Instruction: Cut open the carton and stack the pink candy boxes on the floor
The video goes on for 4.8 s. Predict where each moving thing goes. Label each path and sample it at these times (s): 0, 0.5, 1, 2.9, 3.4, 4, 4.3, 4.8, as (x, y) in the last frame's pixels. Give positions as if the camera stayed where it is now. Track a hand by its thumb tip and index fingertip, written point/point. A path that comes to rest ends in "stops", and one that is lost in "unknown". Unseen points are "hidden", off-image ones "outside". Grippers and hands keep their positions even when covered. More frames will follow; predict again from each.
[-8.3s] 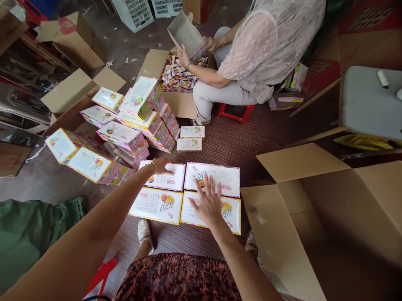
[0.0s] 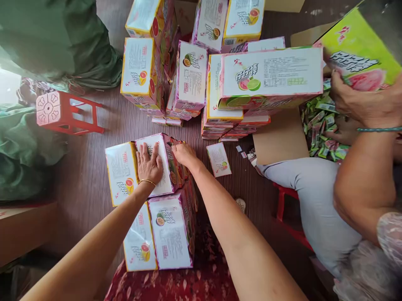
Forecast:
small white utility knife: (171, 145) (189, 167) (193, 173) hidden hidden (209, 213) (197, 201) (197, 256)
right hand: (171, 146)/(175, 152) (188, 167)/(190, 175) (192, 168)/(193, 173) (189, 153)/(188, 157) (190, 170)/(191, 173) (212, 214)/(207, 222) (195, 204)/(193, 209) (203, 257)/(201, 265)

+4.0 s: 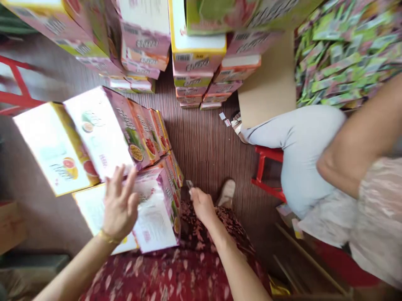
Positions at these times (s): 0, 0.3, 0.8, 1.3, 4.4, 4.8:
small white utility knife: (190, 188) (174, 178) (179, 233) (182, 212) (36, 252) outside
left hand: (133, 185)/(132, 163) (147, 187)/(139, 168) (150, 187)/(140, 169) (153, 185)/(142, 169) (1, 242)/(57, 230) outside/(6, 207)
right hand: (193, 189)/(190, 197) (171, 182)/(171, 188) (185, 233)/(184, 240) (185, 209)/(184, 211) (13, 250)/(46, 223) outside

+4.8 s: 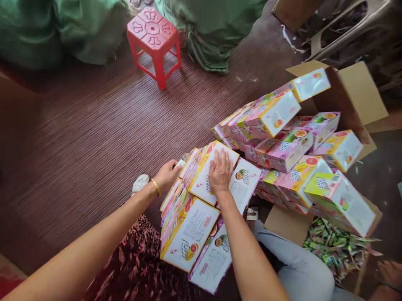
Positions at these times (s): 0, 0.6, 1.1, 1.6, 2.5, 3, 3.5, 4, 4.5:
small white utility knife: (180, 164) (200, 164) (198, 154) (193, 159) (181, 154) (180, 156) (171, 168) (139, 220) (154, 209)
left hand: (183, 167)/(181, 172) (200, 167)/(195, 172) (197, 159)/(195, 163) (192, 162)/(190, 167) (182, 155)/(181, 159) (180, 157)/(178, 160) (172, 168)/(169, 171) (140, 220)/(134, 230) unknown

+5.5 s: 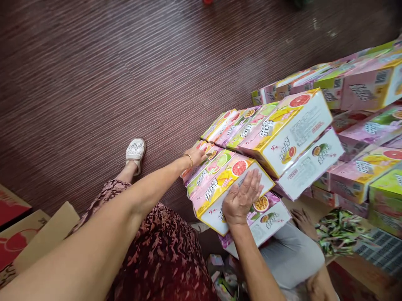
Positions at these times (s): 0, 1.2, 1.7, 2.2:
small white utility knife: (207, 156) (181, 160) hidden hidden
left hand: (206, 156)/(199, 161) (183, 159)/(179, 162) (189, 150)/(185, 153) unknown
right hand: (236, 185)/(251, 172) (229, 181)/(243, 165) unknown

